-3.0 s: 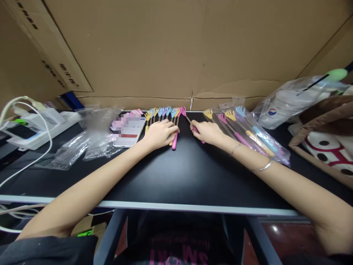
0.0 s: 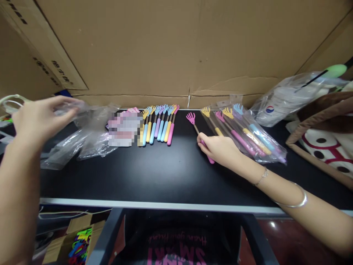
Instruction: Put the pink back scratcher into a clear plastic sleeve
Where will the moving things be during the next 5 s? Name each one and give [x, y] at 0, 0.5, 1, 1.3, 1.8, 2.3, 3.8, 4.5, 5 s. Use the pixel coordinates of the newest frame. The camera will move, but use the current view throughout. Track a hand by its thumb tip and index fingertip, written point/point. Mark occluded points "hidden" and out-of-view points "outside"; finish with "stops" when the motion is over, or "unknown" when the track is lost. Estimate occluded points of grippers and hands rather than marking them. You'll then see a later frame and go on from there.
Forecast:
clear plastic sleeve: [74, 108] [160, 110] [183, 131] [184, 131] [184, 132] [184, 132] [181, 139] stops
left hand: [81, 105]/[73, 102] [159, 104]/[170, 105] [188, 152]/[187, 147] [187, 149]/[186, 148] [190, 154]/[187, 145] [188, 150]/[187, 146] [188, 152]/[194, 137] [194, 154]/[196, 140] [195, 151]/[199, 139]
right hand: [201, 143]/[201, 144] [203, 145]/[203, 143] [203, 141]/[202, 142] [196, 150]/[191, 145] [193, 145]/[191, 145] [192, 147]/[193, 147] [196, 142]/[198, 142] [198, 140]/[199, 142] [201, 136]/[203, 142]

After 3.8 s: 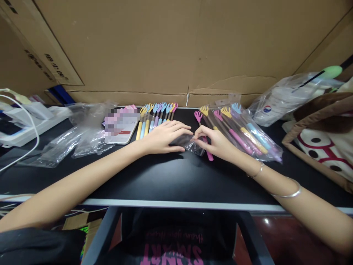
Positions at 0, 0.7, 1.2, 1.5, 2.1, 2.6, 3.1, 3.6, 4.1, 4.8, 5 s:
pink back scratcher: [204, 135] [204, 135] [204, 135] [204, 135] [205, 137] [204, 136] [212, 124] [222, 110] [233, 113] [235, 123] [238, 138]
left hand: [186, 150]/[192, 135] [192, 152]/[194, 138] [193, 149]/[197, 137] [192, 146]/[197, 135] [192, 146]/[194, 138] [192, 150]/[196, 140] [191, 152]/[196, 142] [191, 153]/[196, 142] [191, 152]/[196, 143] stops
right hand: [194, 141]/[197, 140] [196, 139]/[197, 141] [199, 134]/[201, 140] [200, 134]/[200, 138] [204, 141]/[204, 138] [207, 141]/[204, 138] [213, 124]/[214, 123] [224, 115]/[220, 112] [223, 120]/[224, 116] [229, 125]/[233, 133] [236, 137]/[230, 147]

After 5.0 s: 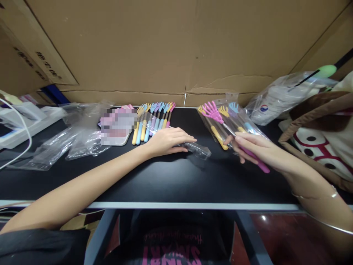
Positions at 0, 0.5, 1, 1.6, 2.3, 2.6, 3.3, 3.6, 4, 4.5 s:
pink back scratcher: [234, 137] [231, 151] [229, 161] [229, 154] [226, 157] [218, 153] [194, 141] [191, 138] stops
clear plastic sleeve: [176, 140] [176, 138] [176, 138] [177, 139] [176, 139] [176, 139] [167, 128] [167, 128] [173, 133] [175, 134]
left hand: [189, 150]/[195, 140] [189, 147]/[194, 138] [189, 148]/[195, 138] [189, 149]/[196, 139] [190, 150]/[196, 139] [190, 151]/[197, 139] [189, 145]/[198, 133] [188, 146]/[196, 134] [178, 139]/[186, 118] [169, 136]/[174, 125]

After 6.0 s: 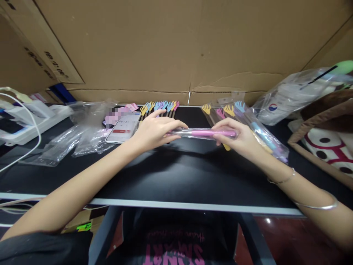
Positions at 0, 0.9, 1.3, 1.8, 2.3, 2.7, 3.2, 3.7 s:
pink back scratcher: [193, 133] [199, 125] [195, 129] [198, 125] [198, 128] [200, 124] [203, 122] [203, 126]
clear plastic sleeve: [185, 132] [190, 124] [192, 129] [195, 123] [196, 127] [199, 121] [201, 121] [200, 125]
left hand: [181, 135]/[184, 129] [170, 122]/[174, 116] [170, 126]/[176, 123] [163, 122]/[171, 115] [168, 124]/[172, 119] [168, 123]/[168, 117] [170, 129]/[173, 123] [173, 137]/[170, 140]
right hand: [211, 135]/[213, 131] [221, 126]/[222, 123] [220, 127]/[216, 126] [226, 123]/[221, 121] [222, 127]/[218, 125] [226, 118]/[227, 122] [241, 112]/[229, 116] [238, 109]/[233, 119]

